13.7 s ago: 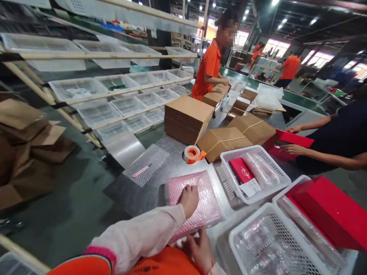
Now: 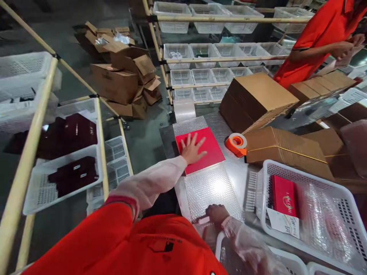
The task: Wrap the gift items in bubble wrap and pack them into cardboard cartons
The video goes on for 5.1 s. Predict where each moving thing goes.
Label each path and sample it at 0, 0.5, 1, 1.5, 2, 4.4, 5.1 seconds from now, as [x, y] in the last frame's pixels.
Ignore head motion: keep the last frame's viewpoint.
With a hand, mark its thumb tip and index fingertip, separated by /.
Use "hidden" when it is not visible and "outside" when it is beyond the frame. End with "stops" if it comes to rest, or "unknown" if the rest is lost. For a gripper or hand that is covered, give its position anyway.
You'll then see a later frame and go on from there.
bubble wrap sheet: [209, 189] [208, 189] [206, 190] [206, 188] [206, 188] [201, 184] [198, 152]
left hand: [205, 152]/[202, 138] [211, 169]/[221, 158] [209, 168]/[218, 157] [207, 167]/[217, 156] [208, 167]/[218, 156] [210, 228]/[218, 212] [187, 142]/[189, 144]
right hand: [213, 221]/[206, 216] [210, 222]/[204, 219] [203, 215]/[202, 216] unknown

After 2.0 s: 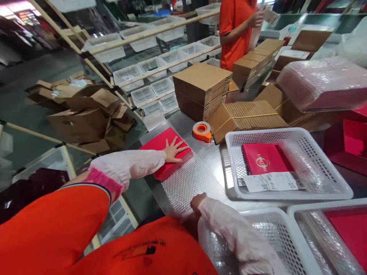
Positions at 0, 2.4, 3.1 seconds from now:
bubble wrap sheet: [186, 182] [174, 179] [159, 150]
left hand: [182, 161]/[188, 147] [188, 216]/[195, 197] [148, 145]/[151, 147]

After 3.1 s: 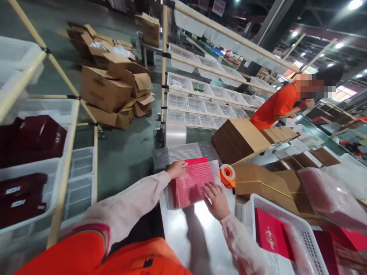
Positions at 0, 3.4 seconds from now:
bubble wrap sheet: [195, 183] [192, 174]
left hand: [184, 170]/[185, 172] [179, 161]/[180, 167]
right hand: [205, 192]/[203, 185] [203, 171]/[192, 164]

